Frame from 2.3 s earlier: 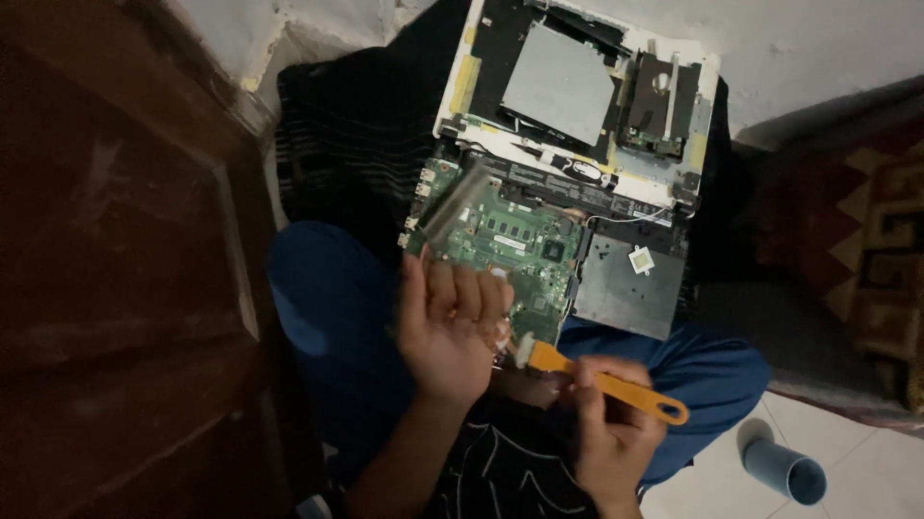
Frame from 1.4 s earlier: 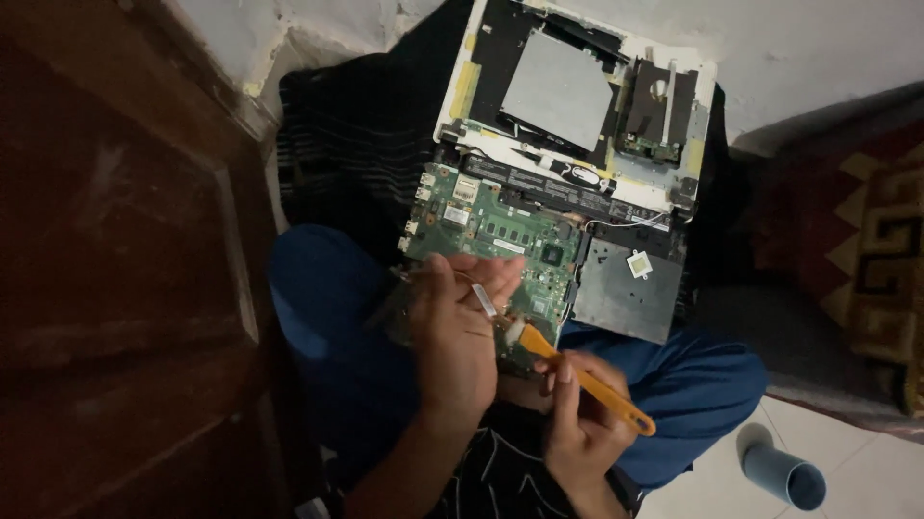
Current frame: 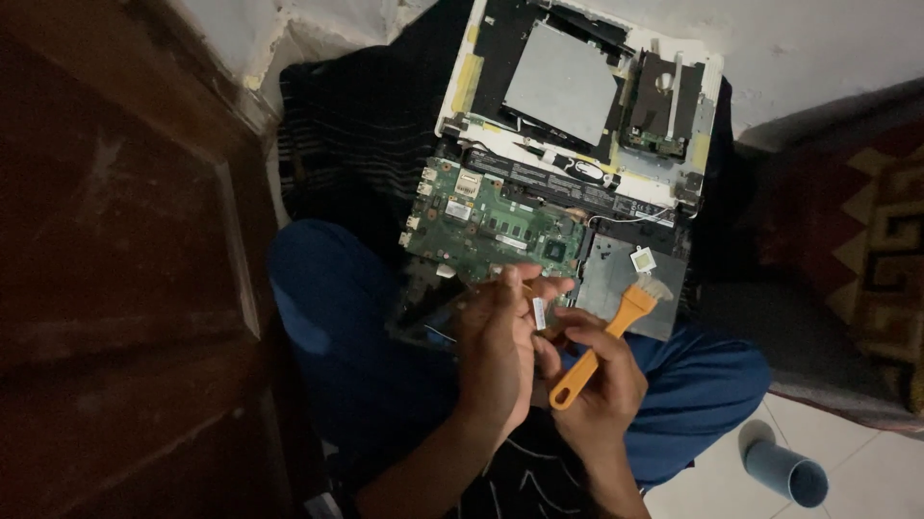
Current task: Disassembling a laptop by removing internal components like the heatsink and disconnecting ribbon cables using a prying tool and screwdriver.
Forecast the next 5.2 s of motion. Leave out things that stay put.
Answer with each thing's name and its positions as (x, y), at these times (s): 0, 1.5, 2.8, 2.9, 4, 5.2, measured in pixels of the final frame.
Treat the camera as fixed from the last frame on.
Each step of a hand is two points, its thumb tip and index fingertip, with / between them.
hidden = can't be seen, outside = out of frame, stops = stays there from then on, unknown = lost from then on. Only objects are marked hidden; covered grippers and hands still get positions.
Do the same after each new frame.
copper heatsink with fins: (484, 288) (496, 305) (501, 302) (505, 302) (520, 301) (558, 288)
small orange brush: (603, 343) (589, 355) (600, 356) (606, 357) (626, 365) (675, 364)
left hand: (508, 277)/(540, 273) (531, 296)/(552, 293) (536, 295)/(545, 285) (545, 295)/(558, 282) (569, 320)/(579, 315) (572, 332)/(593, 340)
right hand: (533, 347)/(571, 332) (538, 357)/(561, 346) (547, 362)/(576, 351) (551, 360)/(579, 354) (567, 358)/(599, 366) (668, 361)/(661, 351)

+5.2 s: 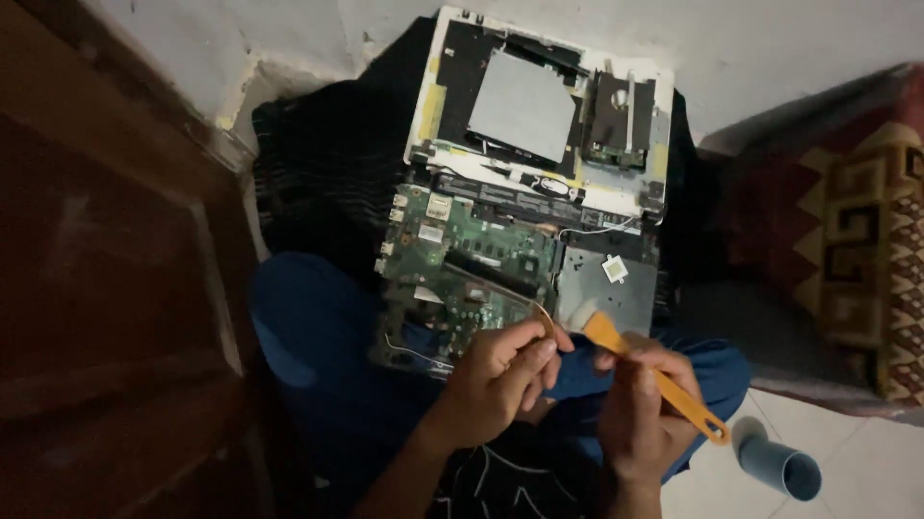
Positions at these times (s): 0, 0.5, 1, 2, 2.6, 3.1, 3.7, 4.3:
copper heatsink with fins: (531, 303) (566, 325) (600, 357) (600, 368) (589, 344) (527, 327) (544, 331) (525, 337)
small orange brush: (650, 372) (687, 369) (659, 390) (654, 386) (632, 368) (645, 363) (647, 372) (642, 363)
left hand: (547, 346)/(568, 352) (558, 380)/(565, 403) (581, 412)/(565, 441) (605, 423)/(586, 435) (581, 387)/(559, 396) (535, 370)/(516, 387) (532, 380)/(519, 403) (494, 356)/(486, 390)
right hand: (642, 370)/(635, 359) (683, 352)/(635, 362) (601, 368)/(609, 336) (623, 370)/(614, 348) (588, 362)/(601, 315) (637, 338)/(592, 333) (632, 363)/(625, 346) (618, 354)/(620, 341)

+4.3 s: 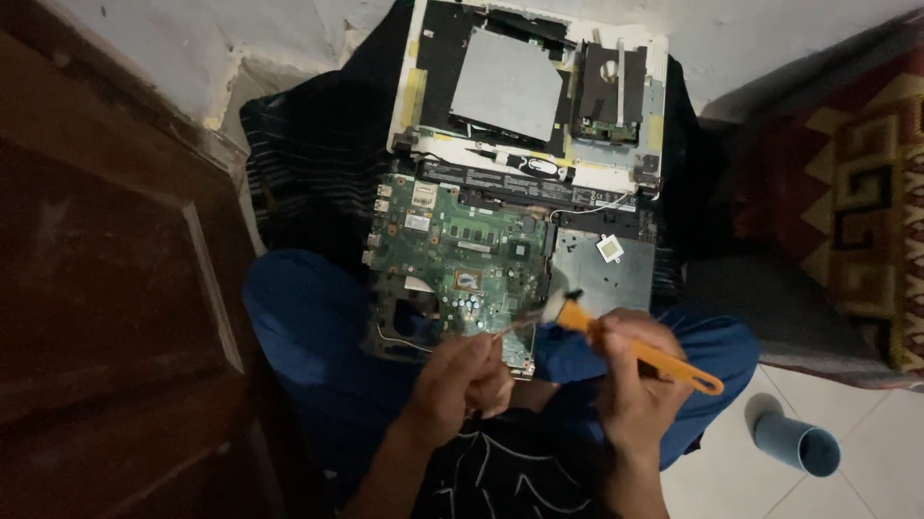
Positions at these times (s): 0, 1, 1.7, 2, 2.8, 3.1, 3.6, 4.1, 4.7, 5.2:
copper heatsink with fins: (513, 326) (494, 295) (529, 312) (512, 316) (413, 282) (409, 279) (383, 287) (370, 285) (452, 285) (471, 270)
small orange brush: (632, 346) (676, 352) (647, 333) (626, 330) (584, 358) (581, 345) (575, 347) (572, 345) (545, 371) (545, 355)
left hand: (482, 348)/(475, 382) (452, 308)/(450, 357) (503, 333)/(519, 306) (499, 322)/(511, 340) (410, 299)/(417, 318) (403, 298)/(415, 307) (378, 301)/(398, 312) (365, 300)/(383, 326) (425, 303)/(444, 275) (468, 284)/(472, 251)
right hand: (607, 339)/(609, 324) (677, 343)/(657, 311) (612, 317)/(619, 300) (589, 318)/(598, 301) (555, 360)/(550, 348) (547, 342)/(546, 337) (549, 349)/(544, 342) (546, 340)/(540, 336) (508, 363)/(504, 359) (504, 356)/(505, 344)

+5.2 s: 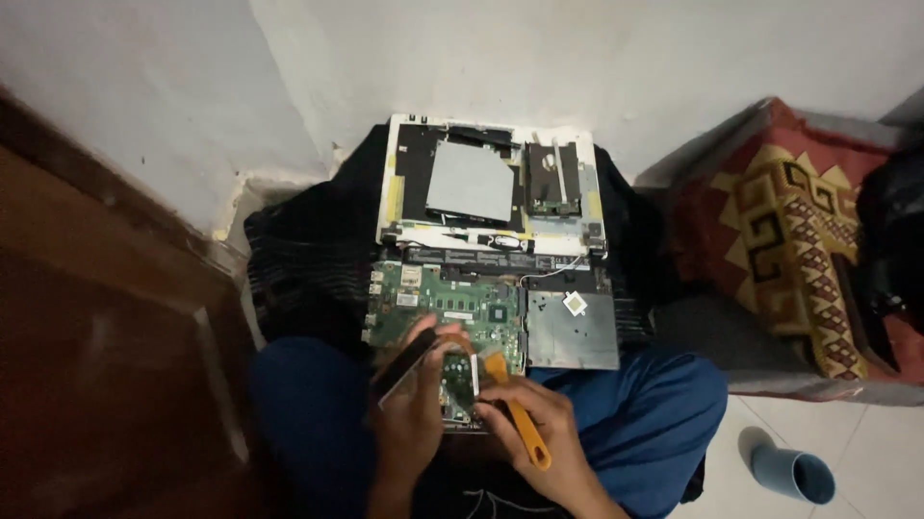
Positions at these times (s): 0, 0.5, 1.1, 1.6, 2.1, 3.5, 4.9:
copper heatsink with fins: (442, 339) (456, 270) (484, 149) (460, 156) (459, 156) (453, 164) (453, 164)
small orange brush: (517, 409) (471, 322) (510, 155) (478, 143) (486, 151) (655, 362) (640, 292)
left hand: (440, 352)/(442, 321) (447, 329)/(423, 265) (300, 318)/(293, 312) (305, 325)/(307, 322) (307, 323)/(312, 329) (423, 352)/(376, 312) (416, 312)/(399, 290)
right hand: (480, 415)/(481, 403) (474, 345)/(481, 337) (534, 186)/(532, 174) (500, 179)/(499, 172) (495, 181)/(492, 171) (637, 360)/(641, 363) (659, 327)/(676, 301)

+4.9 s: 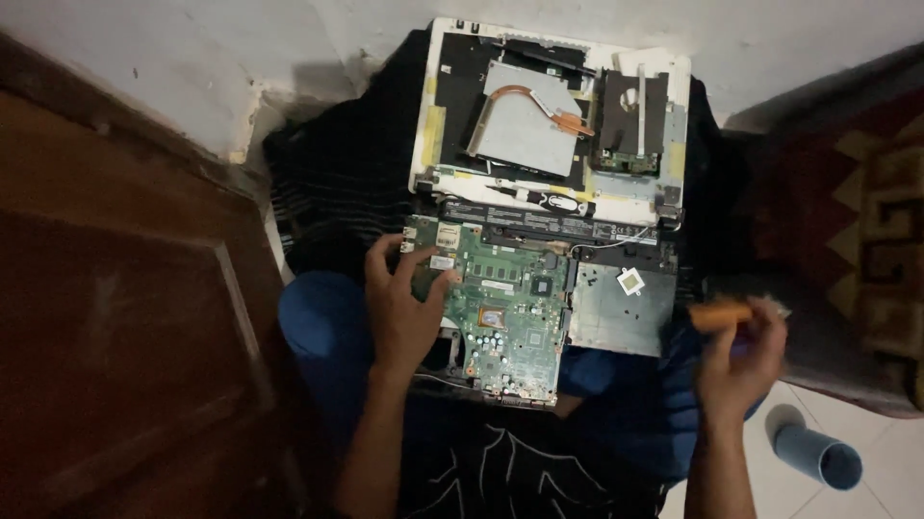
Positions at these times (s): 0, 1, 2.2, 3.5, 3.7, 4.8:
small orange brush: (733, 313) (594, 185) stops
black and white screwdriver: (544, 200) (533, 203) (476, 258) (449, 253) (431, 251) (457, 259)
left hand: (450, 279)/(434, 253) (444, 279)/(426, 260) (447, 279)/(427, 258) (443, 279)/(425, 262) (447, 279)/(430, 265) (483, 252)/(479, 235)
right hand: (722, 320)/(752, 296) (551, 218)/(545, 188) (508, 268)/(490, 247) (456, 265)/(434, 227) (431, 271)/(417, 239) (463, 263)/(422, 220)

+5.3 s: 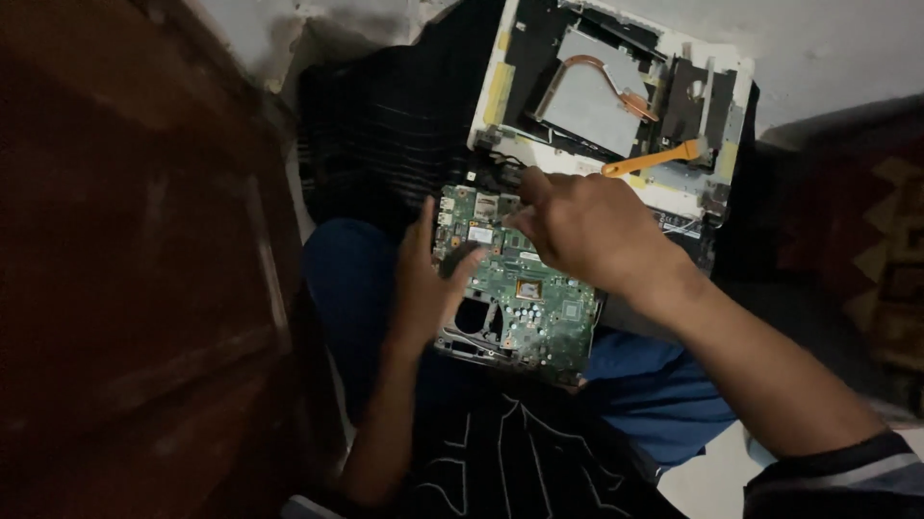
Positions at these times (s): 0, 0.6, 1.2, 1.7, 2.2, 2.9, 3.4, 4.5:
black and white screwdriver: (525, 212) (512, 214) (506, 211) (499, 211) (497, 216) (504, 216) (506, 216) (593, 219)
right hand: (521, 225)/(532, 204) (517, 232)/(519, 194) (496, 221)/(496, 185) (518, 234)/(500, 199) (500, 223)/(493, 203) (491, 224)/(507, 205) (504, 235)/(508, 200) (607, 235)/(621, 194)

